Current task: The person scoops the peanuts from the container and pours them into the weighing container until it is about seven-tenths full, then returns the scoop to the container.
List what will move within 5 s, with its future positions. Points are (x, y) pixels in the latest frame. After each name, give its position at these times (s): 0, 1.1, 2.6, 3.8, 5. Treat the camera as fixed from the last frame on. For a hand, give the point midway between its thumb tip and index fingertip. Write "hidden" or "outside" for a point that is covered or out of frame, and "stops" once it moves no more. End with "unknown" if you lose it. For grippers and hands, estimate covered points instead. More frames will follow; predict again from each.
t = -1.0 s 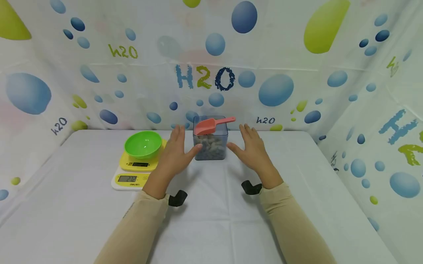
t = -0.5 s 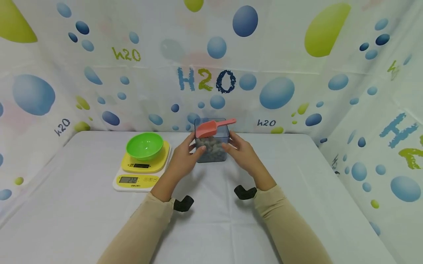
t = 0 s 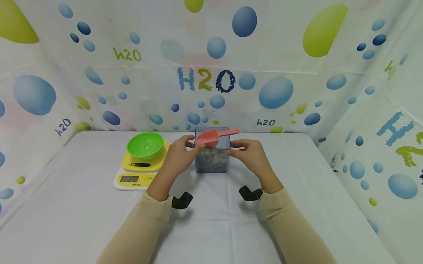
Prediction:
clear blue-grey plastic peanut container: (213, 153) (219, 159) stops
pink plastic scoop: (212, 137) (215, 146) (226, 148) (221, 150) (222, 142)

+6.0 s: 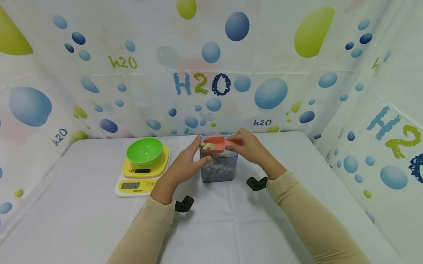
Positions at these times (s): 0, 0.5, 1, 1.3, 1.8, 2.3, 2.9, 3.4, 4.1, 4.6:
pink plastic scoop: (218, 144) (219, 144) (219, 144) (220, 142) (218, 135) (185, 132) (163, 139) (158, 144) (157, 144) (163, 137)
scoopful of peanuts: (208, 146) (209, 146) (210, 144) (212, 142) (208, 135) (176, 132) (155, 140) (151, 149) (147, 156) (147, 156)
left hand: (201, 146) (201, 146) (201, 146) (200, 145) (186, 143) (145, 143) (131, 150) (133, 152) stops
right hand: (221, 144) (222, 145) (223, 144) (224, 143) (221, 136) (189, 133) (165, 138) (159, 144) (160, 142) (166, 140)

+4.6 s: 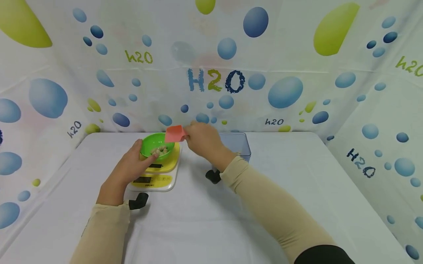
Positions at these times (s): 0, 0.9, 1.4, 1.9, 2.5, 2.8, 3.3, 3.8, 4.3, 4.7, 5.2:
pink plastic scoop: (176, 133) (231, 132) (239, 140) (238, 148) (231, 147) (231, 148) (232, 150) (228, 149) (229, 146) (232, 143) (237, 140)
scoopful of peanuts: hidden hidden hidden hidden hidden hidden hidden hidden (222, 149) (224, 144) (229, 142)
left hand: (147, 148) (179, 138) (208, 143) (213, 144) stops
right hand: (180, 136) (235, 132) (242, 139) (239, 150) (233, 149) (231, 149) (232, 152) (228, 150) (231, 145) (236, 141) (242, 139)

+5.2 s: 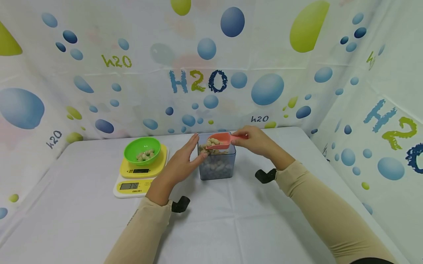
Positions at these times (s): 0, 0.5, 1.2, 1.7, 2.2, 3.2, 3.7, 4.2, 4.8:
pink plastic scoop: (222, 140) (223, 140) (205, 132) (179, 132) (161, 138) (155, 142) (157, 141) (163, 137) (185, 129)
scoopful of peanuts: (213, 142) (215, 140) (195, 133) (169, 133) (153, 139) (146, 151) (145, 151) (145, 151) hidden
right hand: (226, 139) (227, 138) (209, 131) (183, 131) (163, 136) (158, 143) (160, 142) (164, 139) (188, 130)

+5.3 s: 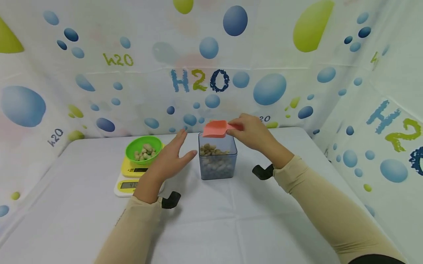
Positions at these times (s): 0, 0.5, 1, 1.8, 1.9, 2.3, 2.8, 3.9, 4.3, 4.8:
pink plastic scoop: (219, 129) (226, 141) (223, 142) (221, 141) (221, 141) (223, 143) (218, 146) (216, 147) (215, 143) (213, 143)
left hand: (187, 140) (199, 143) stops
right hand: (221, 130) (226, 141) (220, 138) (219, 136) (218, 137) (221, 140) (217, 144) (217, 147) (217, 141) (213, 140)

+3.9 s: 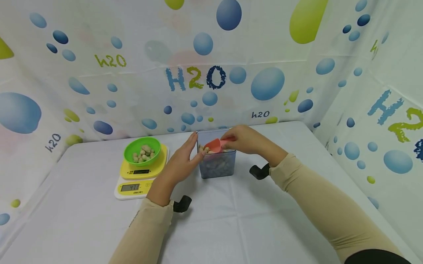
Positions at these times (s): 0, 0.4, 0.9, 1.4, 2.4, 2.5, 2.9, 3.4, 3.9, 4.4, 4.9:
pink plastic scoop: (215, 146) (213, 142) (211, 142) (213, 142) (222, 139) (222, 139) (222, 139) (220, 135) (205, 131) (173, 131) (153, 141)
scoopful of peanuts: (206, 150) (205, 145) (206, 145) (206, 144) (213, 141) (214, 141) (214, 141) (212, 136) (196, 131) (165, 131) (147, 142)
right hand: (215, 145) (215, 140) (211, 139) (215, 138) (226, 136) (225, 135) (226, 136) (223, 133) (209, 128) (178, 129) (154, 140)

